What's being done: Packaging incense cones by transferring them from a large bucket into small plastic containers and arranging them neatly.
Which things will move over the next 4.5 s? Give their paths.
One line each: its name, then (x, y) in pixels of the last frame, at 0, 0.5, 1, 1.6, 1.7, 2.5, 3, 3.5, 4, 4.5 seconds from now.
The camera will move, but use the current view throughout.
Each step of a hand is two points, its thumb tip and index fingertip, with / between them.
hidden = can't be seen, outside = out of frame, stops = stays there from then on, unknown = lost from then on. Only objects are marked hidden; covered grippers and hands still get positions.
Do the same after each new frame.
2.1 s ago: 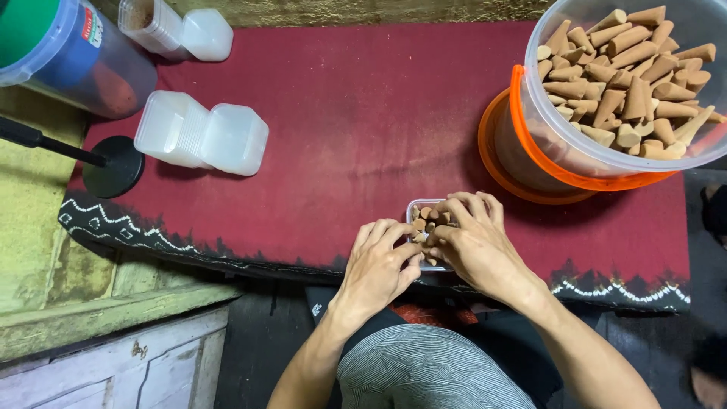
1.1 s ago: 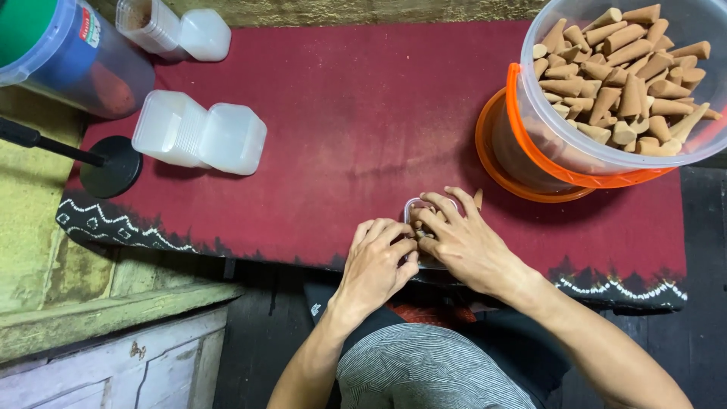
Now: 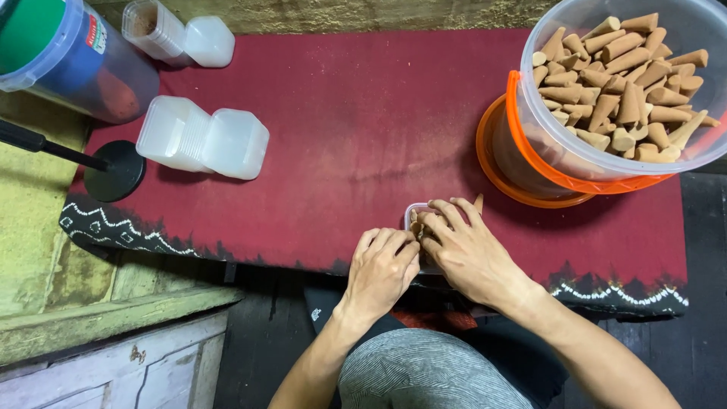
left hand: (415, 250)/(417, 248) (416, 251)/(416, 250) (416, 254)/(415, 248) (419, 247)/(416, 248) (421, 249)/(416, 248) (421, 253)/(417, 251) (416, 253)/(419, 243) (413, 248)/(418, 244) (418, 260)/(420, 242) (420, 265)/(419, 239)
right hand: (432, 252)/(430, 242) (435, 255)/(426, 243) (437, 252)/(424, 240) (438, 260)/(433, 253) (439, 268)/(436, 263) (432, 260)/(435, 255) (429, 264)/(432, 252) (428, 267)/(429, 255) (435, 271)/(432, 257) (447, 266)/(452, 257)

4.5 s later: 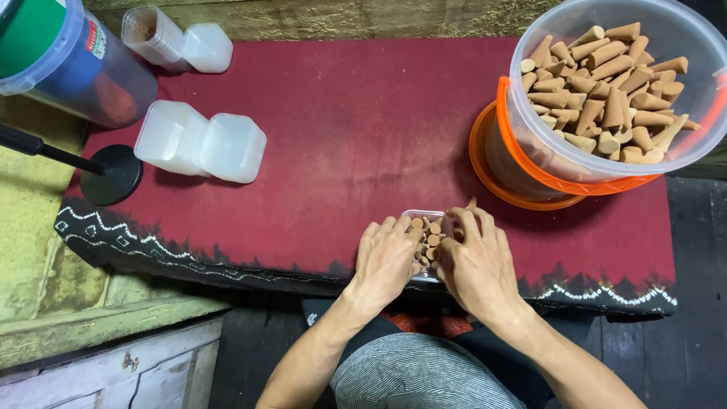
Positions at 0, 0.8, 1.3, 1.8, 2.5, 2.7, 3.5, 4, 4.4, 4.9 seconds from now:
brown incense cone: (471, 204) (471, 204) (471, 204) (471, 204) (471, 204) (471, 204) (471, 204) (471, 204) (469, 211) (495, 232)
left hand: (415, 267)/(415, 241) (420, 270)/(418, 249) (421, 271)/(413, 251) (423, 270)/(417, 247) (421, 274)/(419, 247) (411, 272)/(415, 244) (411, 265)/(410, 260) (415, 267)/(415, 253) (430, 273)/(431, 250) (431, 276)/(439, 235)
right hand: (442, 268)/(447, 259) (437, 268)/(444, 265) (437, 266)/(445, 263) (438, 267)/(448, 262) (441, 271)/(449, 260) (437, 272)/(443, 260) (427, 259)/(426, 257) (442, 251)/(446, 239) (459, 215)/(467, 196) (477, 226)/(475, 199)

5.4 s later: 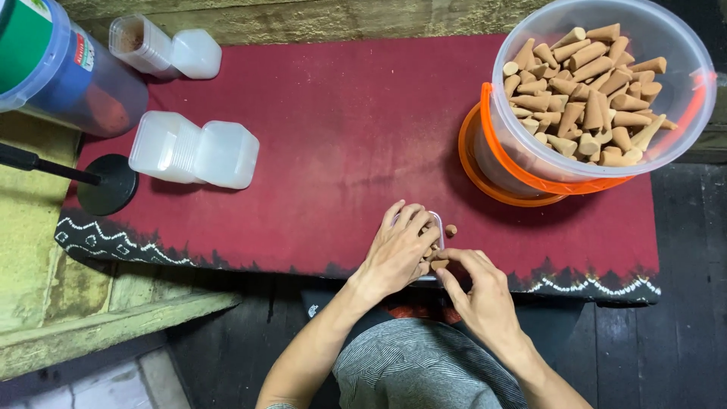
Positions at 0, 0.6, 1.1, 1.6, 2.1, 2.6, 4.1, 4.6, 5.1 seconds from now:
brown incense cone: (451, 229) (451, 229) (451, 229) (451, 229) (451, 229) (451, 229) (449, 248) (421, 254) (415, 269)
left hand: (424, 263)/(434, 235) (421, 267)/(432, 237) (414, 271)/(430, 239) (415, 266)/(427, 246) (417, 272)/(426, 247) (416, 271)/(423, 247) (430, 290)/(428, 265) (408, 289)/(405, 259) (407, 289)/(403, 263)
right hand: (438, 271)/(438, 257) (432, 271)/(435, 261) (425, 273)/(426, 265) (429, 265)/(431, 269) (450, 262)/(438, 260) (436, 275)/(432, 271) (446, 255)/(444, 241) (409, 277)/(405, 263) (418, 284)/(425, 266)

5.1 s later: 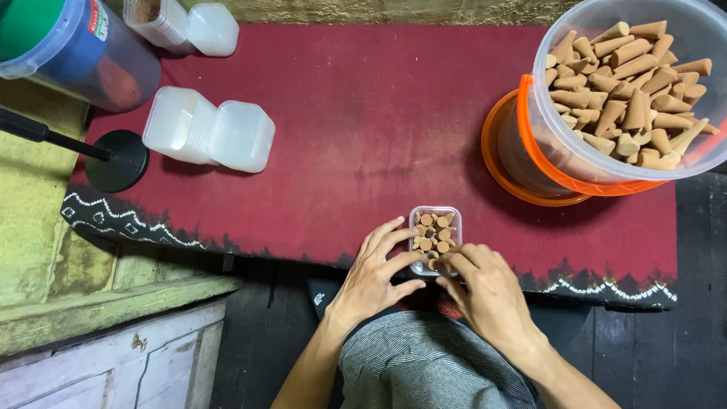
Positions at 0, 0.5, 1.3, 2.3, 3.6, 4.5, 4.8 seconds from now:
handful of brown incense cones: hidden hidden hidden hidden hidden (610, 72) (634, 60)
left hand: (423, 284)/(422, 258) (433, 289)/(435, 263) (438, 292)/(432, 266) (464, 296)/(443, 236) (568, 107)/(583, 84) (599, 84)/(609, 73) (619, 70)/(631, 57)
right hand: (436, 280)/(444, 262) (440, 287)/(438, 263) (448, 286)/(453, 262) (462, 285)/(462, 267) (605, 95)/(601, 93) (599, 95)/(611, 88) (617, 76)/(628, 73)

